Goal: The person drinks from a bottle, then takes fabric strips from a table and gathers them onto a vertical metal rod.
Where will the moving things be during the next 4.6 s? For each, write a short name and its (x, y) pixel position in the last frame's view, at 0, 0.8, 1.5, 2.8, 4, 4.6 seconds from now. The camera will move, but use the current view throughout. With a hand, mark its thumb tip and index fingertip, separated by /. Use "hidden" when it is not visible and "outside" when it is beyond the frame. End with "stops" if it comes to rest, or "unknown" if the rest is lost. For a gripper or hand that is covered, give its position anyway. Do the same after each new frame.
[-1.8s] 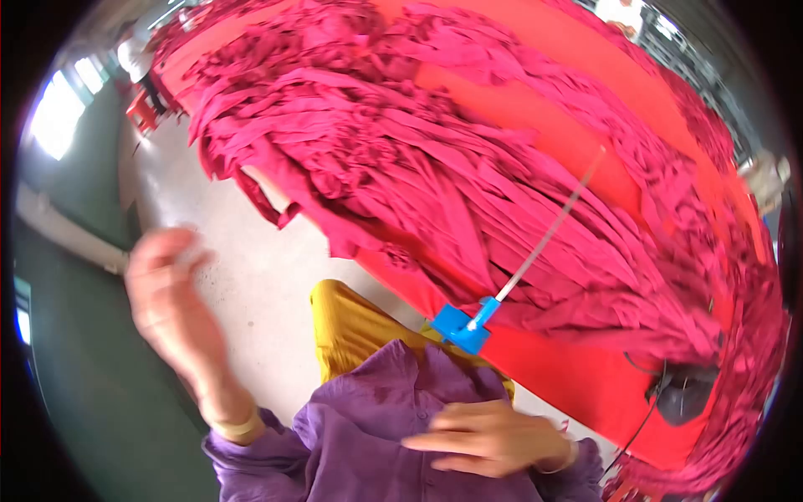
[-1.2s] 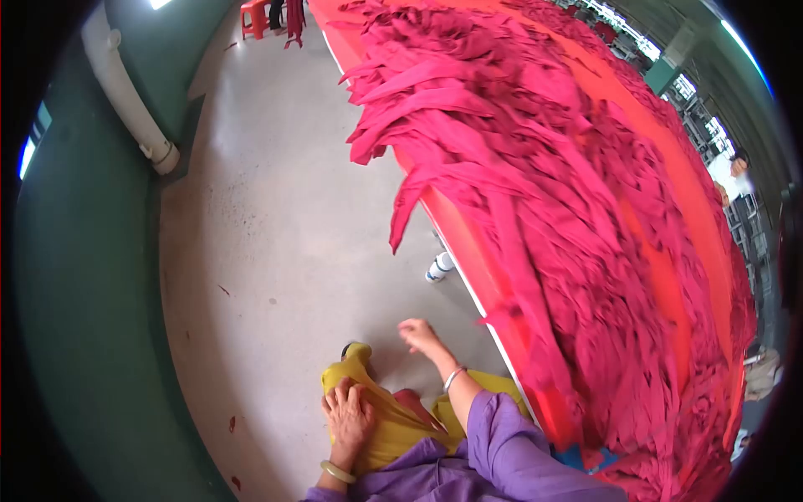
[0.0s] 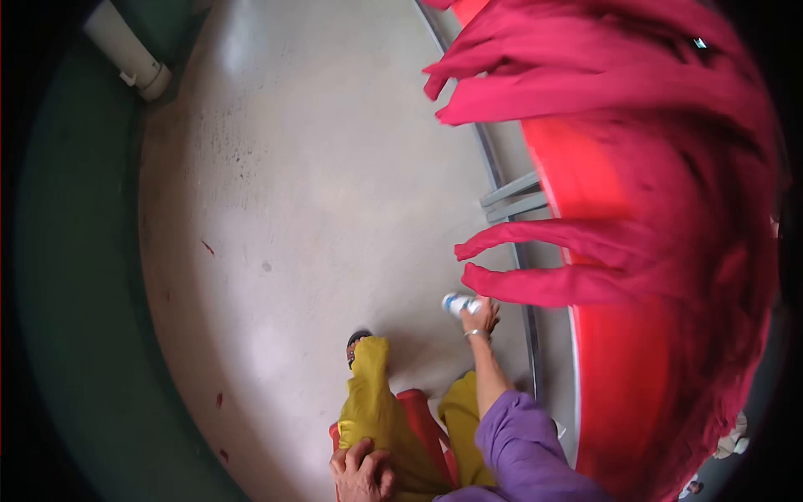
left hand: (386, 467)/(385, 453) outside outside unknown
right hand: (464, 311)/(479, 298) outside unknown

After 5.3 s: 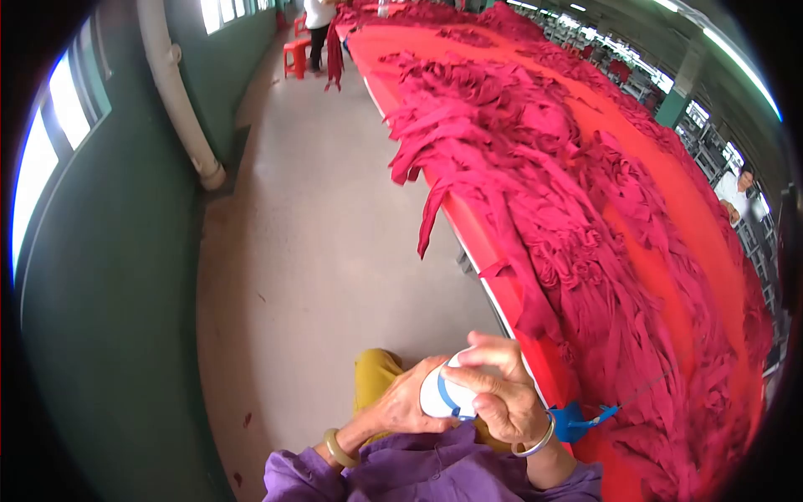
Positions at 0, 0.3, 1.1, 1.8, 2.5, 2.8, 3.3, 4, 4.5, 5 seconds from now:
white bottle with blue band and flip lid: (449, 392) (429, 334) (442, 296) (447, 275) hidden hidden hidden hidden hidden hidden
long crimson fabric strip: hidden hidden hidden hidden hidden hidden (727, 370) (721, 344) (713, 287) (703, 319)
left hand: (451, 418)/(451, 357) (427, 361)/(415, 317) (374, 342)/(370, 333) (390, 342)/(385, 335) (413, 343)/(413, 336) (452, 303)/(447, 290) (587, 293)/(582, 290) (721, 346)/(727, 340) (709, 220)/(723, 222) (704, 330)/(701, 322)
right hand: (468, 400)/(451, 368) (428, 335)/(430, 305) (442, 299)/(455, 293) (392, 350)/(391, 347) (705, 420)/(708, 405) (694, 381)/(702, 376) (722, 369)/(725, 371) (730, 342)/(727, 335) (712, 321)/(711, 315) (702, 322)/(697, 318)

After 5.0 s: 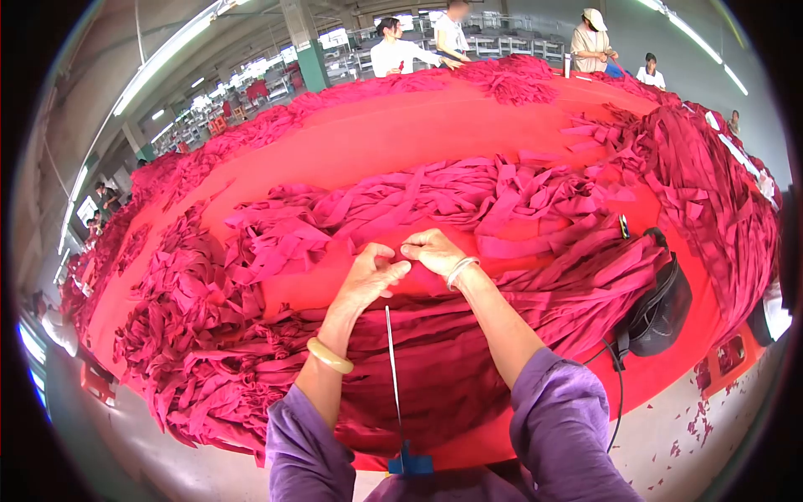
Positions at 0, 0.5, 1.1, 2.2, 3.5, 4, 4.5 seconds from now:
long crimson fabric strip: (397, 252) (394, 287) (389, 293) (383, 303) (392, 300) (391, 314) (393, 324)
left hand: (405, 264)/(398, 258) (386, 288)/(391, 281) (386, 299)/(393, 287) (377, 300)/(384, 304) (380, 304)/(385, 326) (379, 318)/(385, 330) (383, 334)/(388, 354)
right hand: (401, 252)/(398, 252) (400, 267)/(399, 249) (400, 286)/(399, 277) (391, 296)/(388, 301) (392, 300)/(386, 312) (397, 311)/(394, 322) (398, 334)/(401, 355)

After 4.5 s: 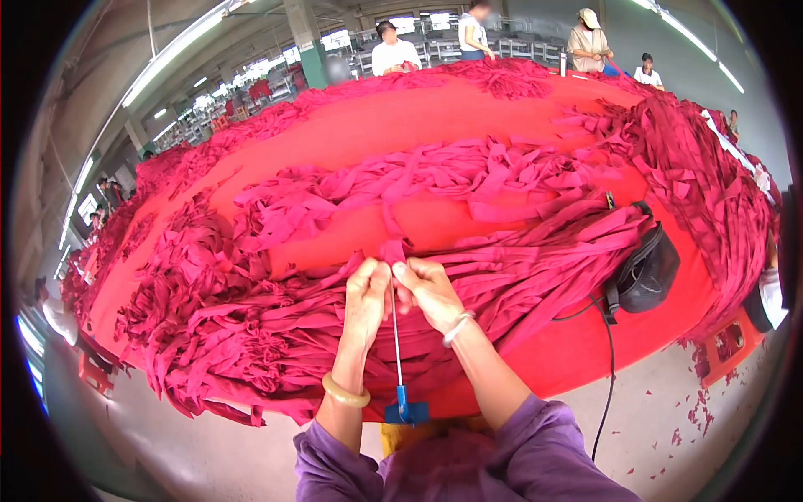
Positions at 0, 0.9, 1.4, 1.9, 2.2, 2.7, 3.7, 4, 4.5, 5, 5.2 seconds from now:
long crimson fabric strip: (393, 255) (392, 270) (393, 274) (392, 254) (395, 276) (397, 278) (443, 193) (443, 276) (386, 257) (397, 281) (397, 291)
left hand: (383, 264)/(387, 283) (381, 244)/(387, 266) (387, 252)/(390, 270) (385, 257)/(386, 277) (390, 328)/(392, 335) (397, 320)/(395, 329) (394, 304)/(379, 314) (395, 321)/(382, 330) (398, 321)/(382, 331) (396, 332)/(381, 344) (386, 346)/(372, 358)
right hand: (397, 264)/(399, 286) (394, 242)/(399, 260) (395, 244)/(405, 260) (396, 248)/(405, 266) (404, 323)/(410, 342) (406, 306)/(408, 324) (563, 48)/(557, 45) (636, 102)/(638, 110) (352, 105)/(356, 108) (400, 274)/(414, 291) (408, 335)/(420, 355)

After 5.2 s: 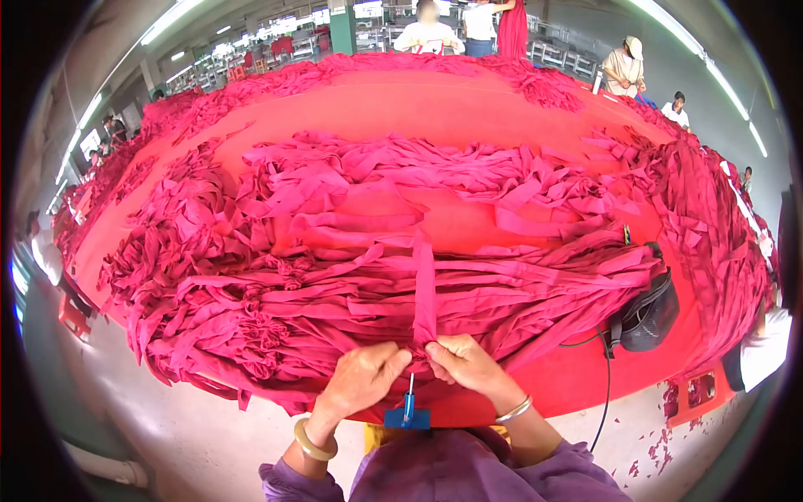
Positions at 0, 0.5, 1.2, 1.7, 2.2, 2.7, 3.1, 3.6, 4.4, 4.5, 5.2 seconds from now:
long crimson fabric strip: (424, 299) (416, 302) (415, 297) (414, 278) (415, 296) (423, 274) (419, 286) (418, 300) (418, 279) (418, 277) (419, 253)
left hand: (407, 357)/(387, 365) (414, 351)/(393, 362) (382, 282)/(398, 290) (424, 183)/(434, 183) (426, 287)/(405, 304) (432, 296)/(412, 307) (425, 296)/(414, 306) (415, 335)/(403, 345) (450, 195)/(453, 165) (448, 178)/(452, 159) (454, 152)/(453, 119)
right hand: (429, 347)/(436, 367) (430, 349)/(426, 361) (425, 291)/(426, 296) (423, 293)/(424, 314) (438, 325)/(434, 342) (473, 179)/(463, 179) (456, 246)/(440, 263) (429, 315)/(427, 327) (423, 278)/(411, 281) (424, 277)/(415, 276) (427, 287)/(427, 300)

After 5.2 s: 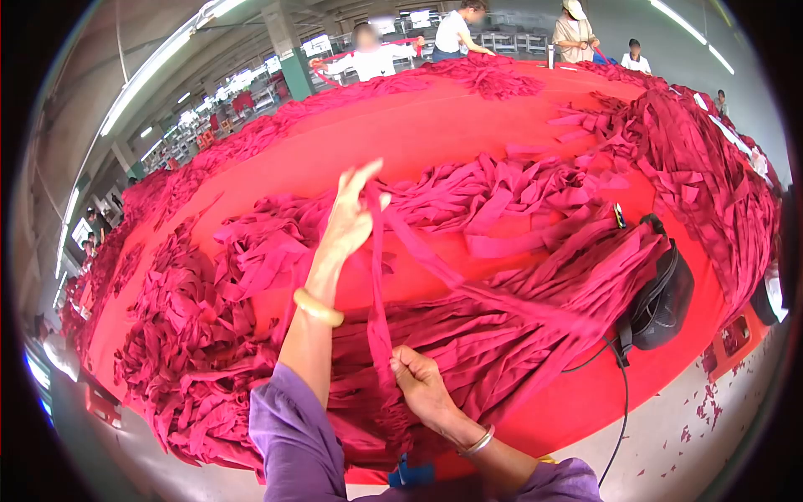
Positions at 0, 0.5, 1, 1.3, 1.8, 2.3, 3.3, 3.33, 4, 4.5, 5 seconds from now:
long crimson fabric strip: (379, 320) (373, 351) (381, 370) (384, 365) (389, 364) (392, 366) (393, 345) (393, 346) (383, 343) (381, 348) (385, 362)
left hand: (388, 201)/(378, 164) (371, 243)/(376, 250) (374, 336)/(373, 358) (297, 307)/(293, 298) (246, 307)/(251, 299) (239, 349)/(244, 337) (399, 378)/(395, 377) (395, 376)/(392, 375) (372, 289)/(370, 287) (348, 305)/(366, 314) (378, 388)/(379, 401)
right hand: (390, 360)/(392, 374) (386, 361)/(374, 369) (388, 382)/(384, 393) (479, 322)/(493, 306) (574, 227)/(574, 223) (618, 214)/(616, 208) (399, 267)/(411, 282) (401, 285)/(412, 299) (389, 401)/(387, 383) (390, 396)/(385, 380) (398, 426)/(390, 411)

